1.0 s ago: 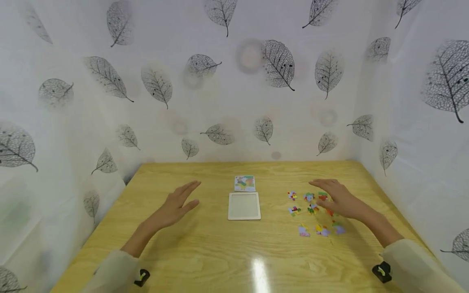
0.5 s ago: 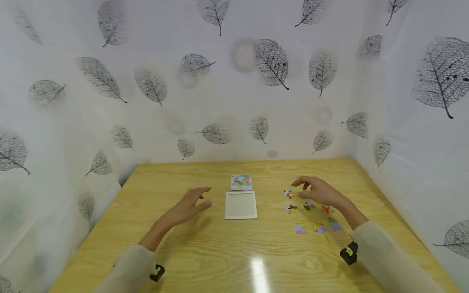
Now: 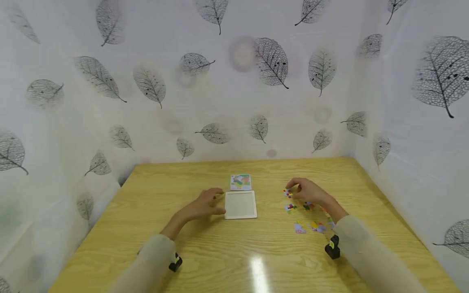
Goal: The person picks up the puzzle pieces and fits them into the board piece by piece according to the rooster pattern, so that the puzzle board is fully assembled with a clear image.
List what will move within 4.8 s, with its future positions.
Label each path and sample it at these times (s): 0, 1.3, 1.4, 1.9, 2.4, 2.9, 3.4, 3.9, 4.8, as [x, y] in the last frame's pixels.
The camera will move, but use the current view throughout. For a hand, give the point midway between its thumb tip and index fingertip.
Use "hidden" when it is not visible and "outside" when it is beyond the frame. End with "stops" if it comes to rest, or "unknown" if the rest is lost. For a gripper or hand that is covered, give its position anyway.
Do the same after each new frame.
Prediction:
lilac, red and yellow puzzle piece: [289, 194] [284, 192] [281, 192] [262, 196] [245, 200] [237, 202] [234, 200] stops
right hand: [289, 193] [285, 193] [283, 192] [263, 195] [247, 200] [238, 202] [235, 200] [233, 199] [265, 188]

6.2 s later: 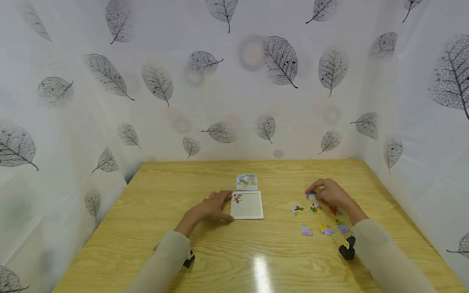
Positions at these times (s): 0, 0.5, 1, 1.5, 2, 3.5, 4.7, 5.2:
blue and lilac puzzle piece: [311, 196] [305, 193] [298, 192] [277, 192] [261, 196] [246, 198] stops
right hand: [312, 195] [306, 193] [300, 193] [279, 194] [263, 196] [247, 198] [274, 189] [300, 190]

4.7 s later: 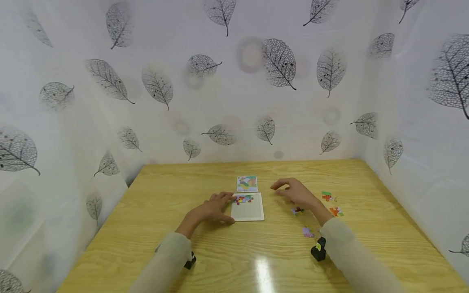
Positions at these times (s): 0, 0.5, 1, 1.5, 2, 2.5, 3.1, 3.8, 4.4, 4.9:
green and red puzzle piece: [327, 196] [327, 196] [327, 196] [327, 196] [327, 196] [317, 194] [294, 195] [267, 197] [257, 200] [255, 199]
right hand: [274, 190] [300, 191] [318, 191] [327, 196] [327, 197] [317, 193] [294, 194] [266, 197] [257, 200] [255, 200]

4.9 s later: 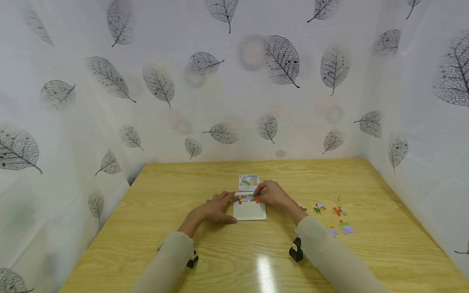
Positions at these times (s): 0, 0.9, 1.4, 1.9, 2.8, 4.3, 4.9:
lilac, maroon and green puzzle piece: [303, 209] [303, 209] [303, 209] [303, 209] [301, 210] [277, 206] [256, 206]
right hand: [257, 199] [257, 200] [265, 195] [281, 196] [301, 211] [278, 206] [255, 205]

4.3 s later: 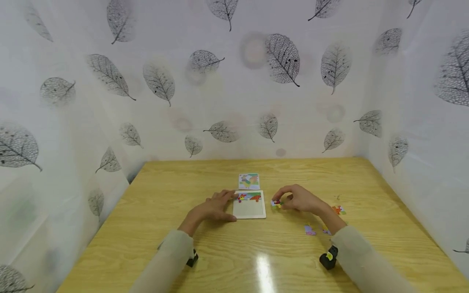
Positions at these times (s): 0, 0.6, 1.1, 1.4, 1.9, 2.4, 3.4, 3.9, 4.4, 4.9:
lilac, maroon and green puzzle piece: [276, 204] [255, 204] [244, 205] stops
right hand: [277, 204] [255, 203] [246, 205] [243, 206] [241, 205] [242, 206] [258, 199] [284, 196] [305, 196] [321, 208]

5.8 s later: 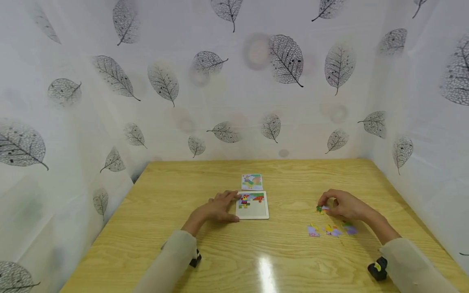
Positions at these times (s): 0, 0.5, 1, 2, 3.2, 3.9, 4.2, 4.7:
green, yellow and lilac puzzle piece: [322, 208] [319, 208] [298, 204] [259, 203] [252, 205] stops
right hand: [322, 210] [319, 209] [297, 206] [260, 203] [252, 207] stops

